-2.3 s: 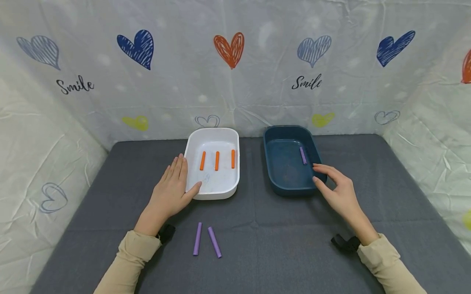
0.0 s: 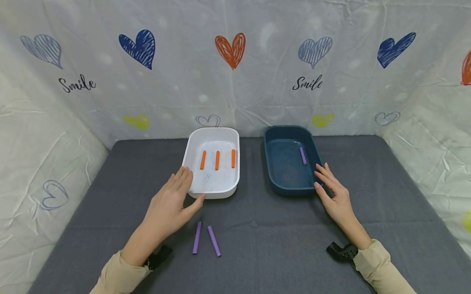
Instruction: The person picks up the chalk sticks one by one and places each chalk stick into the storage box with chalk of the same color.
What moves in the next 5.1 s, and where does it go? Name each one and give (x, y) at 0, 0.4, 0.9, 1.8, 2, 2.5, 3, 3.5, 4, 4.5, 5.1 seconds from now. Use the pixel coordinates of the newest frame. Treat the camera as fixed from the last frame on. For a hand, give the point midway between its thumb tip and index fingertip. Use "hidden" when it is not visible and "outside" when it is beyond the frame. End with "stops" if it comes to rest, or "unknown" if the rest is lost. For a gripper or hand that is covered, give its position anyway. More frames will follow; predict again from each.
purple chalk stick: (214, 241) (214, 241) (214, 241) (215, 243) (216, 243) (218, 242) (222, 239) (231, 232) (244, 220) (254, 203) (262, 182)
left hand: (185, 183) (196, 208) (207, 233) (205, 243) (205, 242) (208, 240) (212, 237) (220, 228) (233, 217) (242, 201) (250, 182)

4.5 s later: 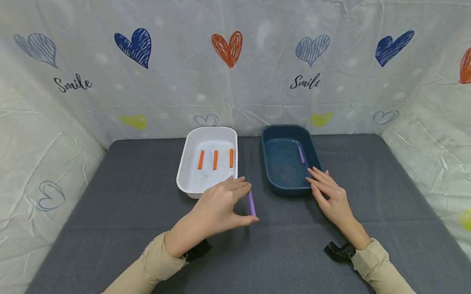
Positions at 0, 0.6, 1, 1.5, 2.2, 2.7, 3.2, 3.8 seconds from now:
purple chalk stick: (252, 203) (260, 181) (264, 170) (273, 158) (284, 152) (286, 150) stops
left hand: (240, 200) (248, 181) (253, 170) (261, 158) (272, 152) stops

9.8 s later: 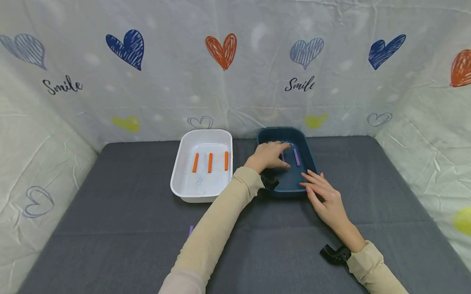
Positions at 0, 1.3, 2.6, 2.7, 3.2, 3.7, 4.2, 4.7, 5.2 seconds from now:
purple chalk stick: (191, 230) (191, 230) (191, 230) (191, 230) (191, 230) (191, 230) (182, 247) (183, 247) (186, 243)
left hand: (275, 156) (272, 160) (223, 203) (217, 207) (195, 226) (182, 238) (177, 243) (177, 241) (179, 237)

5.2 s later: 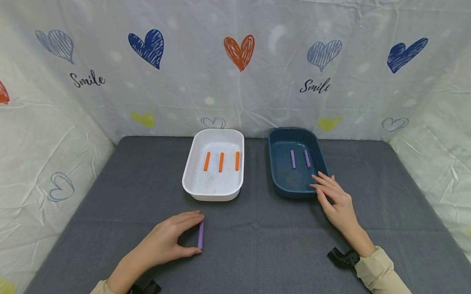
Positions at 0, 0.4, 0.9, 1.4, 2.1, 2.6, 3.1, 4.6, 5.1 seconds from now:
purple chalk stick: (201, 234) (205, 231) (216, 224) (227, 220) (248, 212) (259, 201) (273, 181) (280, 151) hidden
left hand: (190, 231) (193, 228) (204, 222) (215, 218) (235, 210) (247, 199) (260, 180) (270, 152) (270, 153)

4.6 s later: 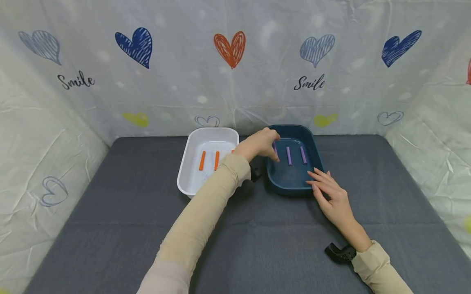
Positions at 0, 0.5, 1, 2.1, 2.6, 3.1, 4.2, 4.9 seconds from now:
left hand: (265, 150) (265, 151) (271, 149) (268, 154) (271, 151) (274, 146) (278, 170) unknown

